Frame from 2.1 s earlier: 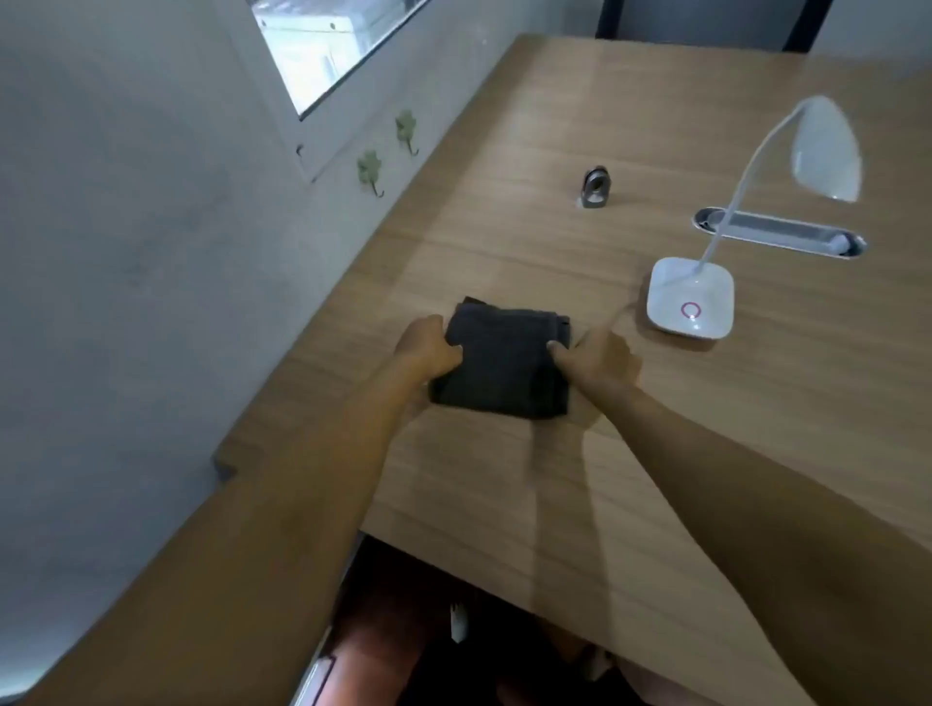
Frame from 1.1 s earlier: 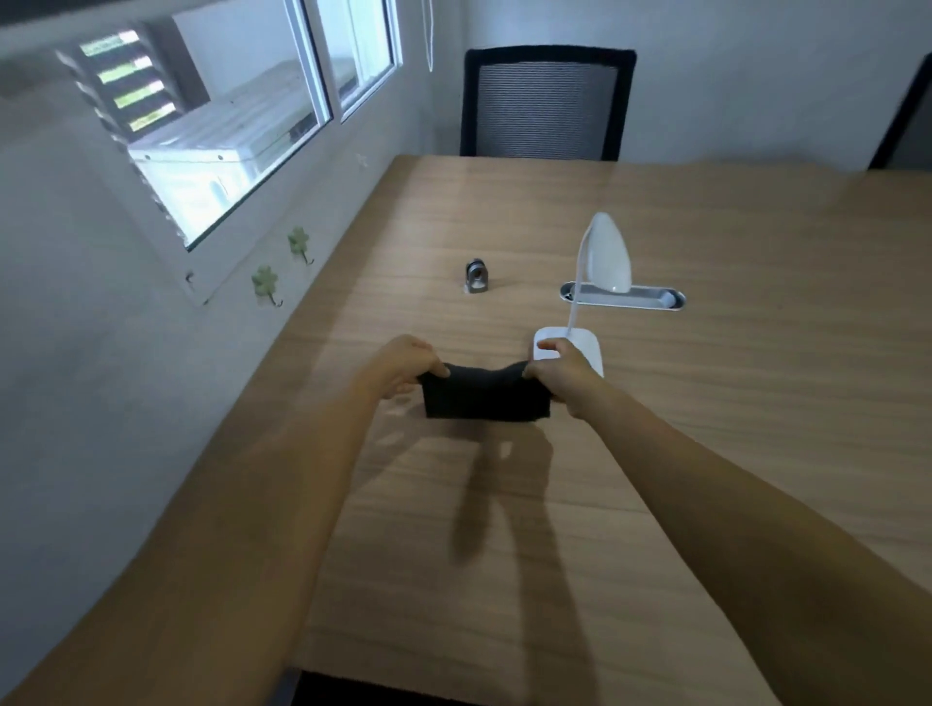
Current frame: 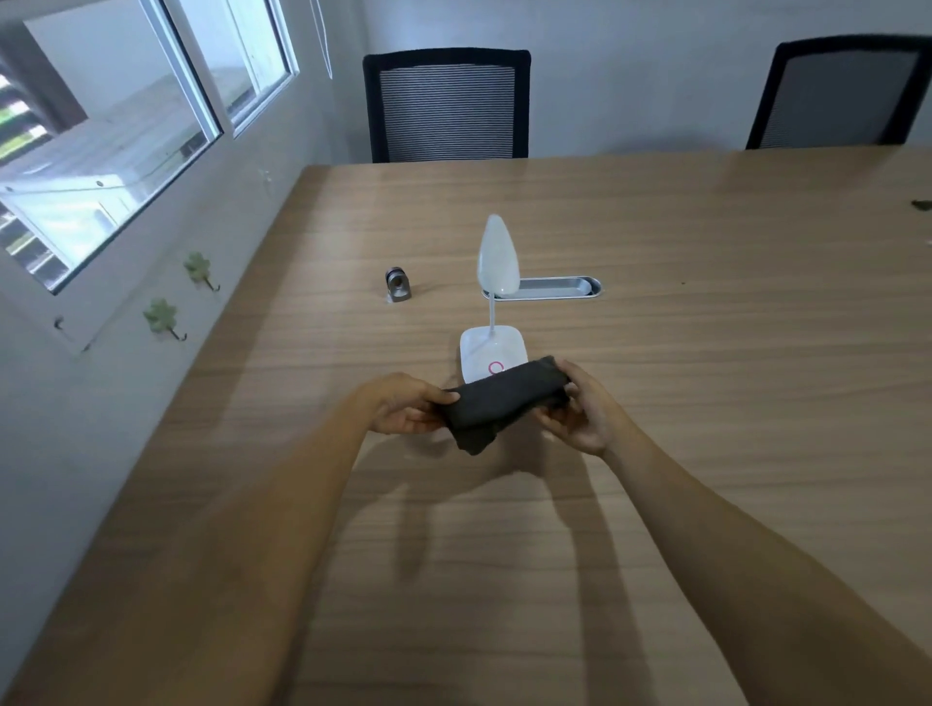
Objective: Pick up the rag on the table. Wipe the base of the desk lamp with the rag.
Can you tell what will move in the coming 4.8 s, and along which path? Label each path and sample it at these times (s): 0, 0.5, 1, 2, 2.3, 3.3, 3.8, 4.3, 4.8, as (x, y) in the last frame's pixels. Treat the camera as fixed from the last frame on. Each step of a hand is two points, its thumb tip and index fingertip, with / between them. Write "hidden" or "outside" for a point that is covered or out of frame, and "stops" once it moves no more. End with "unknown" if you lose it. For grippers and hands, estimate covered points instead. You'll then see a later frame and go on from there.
dark grey folded rag: (502, 400) (527, 405) (557, 383) (497, 375) (502, 374) (487, 360) (495, 361) stops
left hand: (458, 402)/(454, 405) (503, 427)/(504, 427) (467, 388)/(448, 331) (484, 388)/(476, 344) stops
right hand: (550, 361)/(540, 375) (559, 372)/(519, 379) (562, 352)/(558, 328) (507, 378)/(489, 364) (521, 389)/(496, 370) (499, 387)/(486, 352) (516, 385)/(491, 362) (509, 377)/(495, 359) (508, 385)/(498, 366)

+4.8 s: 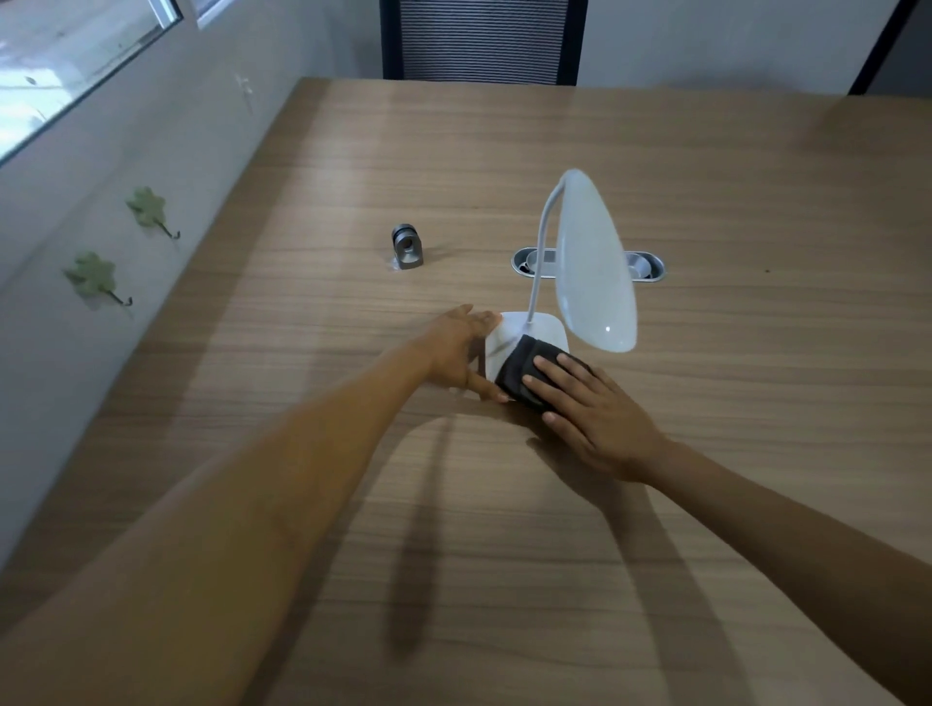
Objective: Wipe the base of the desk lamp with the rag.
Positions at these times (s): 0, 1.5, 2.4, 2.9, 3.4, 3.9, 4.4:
dark grey folded rag: (530, 371) (559, 356) (552, 350) (556, 346) (559, 345) (559, 404) (560, 392)
white gooseneck desk lamp: (521, 332) (518, 346) (509, 367) (515, 367) (525, 372) stops
left hand: (508, 401)/(498, 327) (519, 402)/(485, 333) (491, 400)/(475, 356) (504, 392)/(484, 338) (525, 412)/(498, 361) (534, 420)/(511, 352) (521, 407)/(509, 342)
right hand: (546, 406)/(531, 373) (549, 378)/(552, 346) (554, 351)/(536, 322) (562, 367)/(558, 333) (564, 358)/(557, 326) (549, 440)/(547, 415) (556, 416)/(559, 382)

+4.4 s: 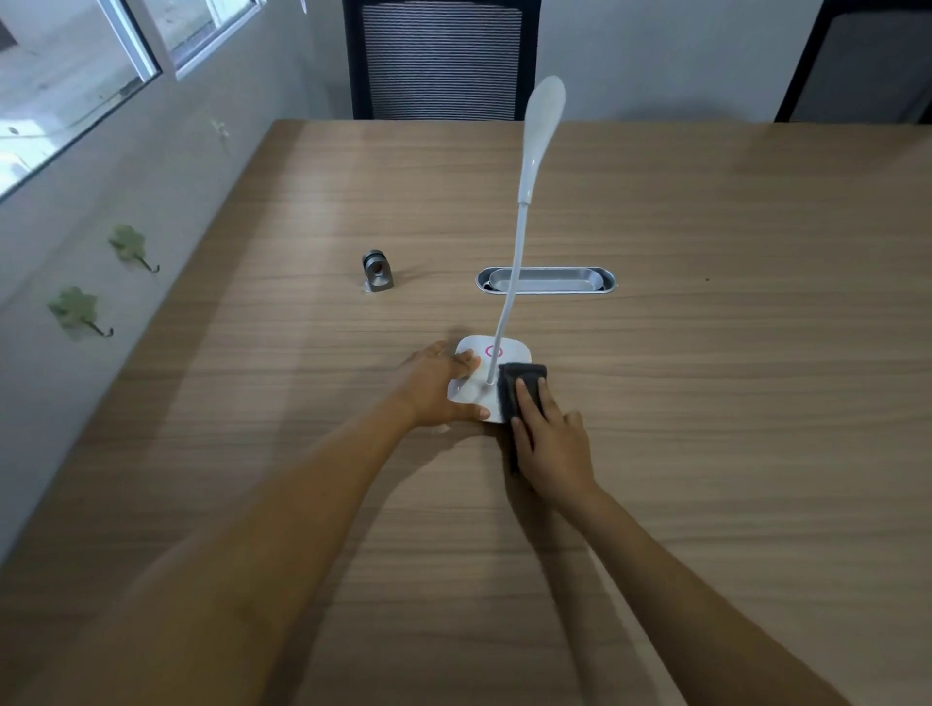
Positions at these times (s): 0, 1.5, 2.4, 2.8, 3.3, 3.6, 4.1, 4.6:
dark grey folded rag: (520, 396) (519, 384) (528, 370) (521, 392) (519, 393) (515, 381) (523, 410) (509, 349)
left hand: (485, 411)/(473, 353) (457, 421)/(453, 351) (467, 410)/(464, 349) (480, 414)/(462, 357) (486, 410)/(457, 363) (485, 415)/(458, 352) (477, 418)/(454, 352) (468, 415)/(463, 349)
right hand: (517, 417)/(520, 387) (527, 390)/(521, 360) (532, 378)/(523, 348) (529, 400)/(515, 366) (528, 388)/(510, 356) (523, 407)/(508, 374) (523, 375)/(508, 354) (514, 361)/(493, 334)

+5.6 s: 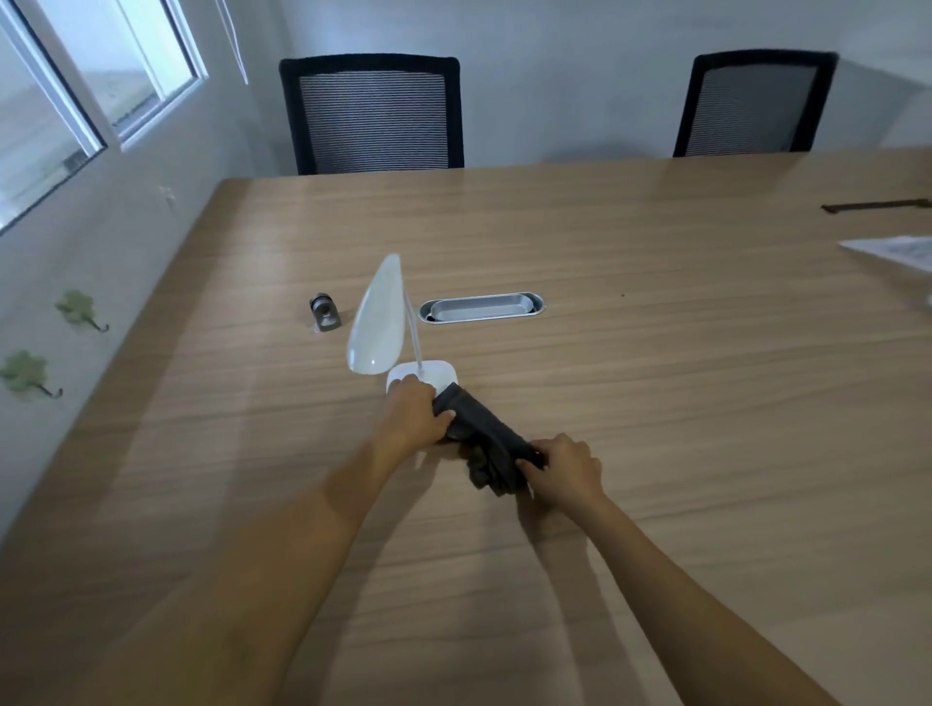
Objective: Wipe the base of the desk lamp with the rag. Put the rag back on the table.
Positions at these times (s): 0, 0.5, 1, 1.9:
dark grey folded rag: (489, 437) (486, 429) (280, 476) (208, 531)
left hand: (451, 409)/(428, 417) (434, 409)/(438, 417) (217, 488)/(222, 474) (148, 520)/(116, 494)
right hand: (519, 458)/(522, 455) (523, 433)/(529, 430) (331, 451)/(340, 437) (256, 521)/(265, 517)

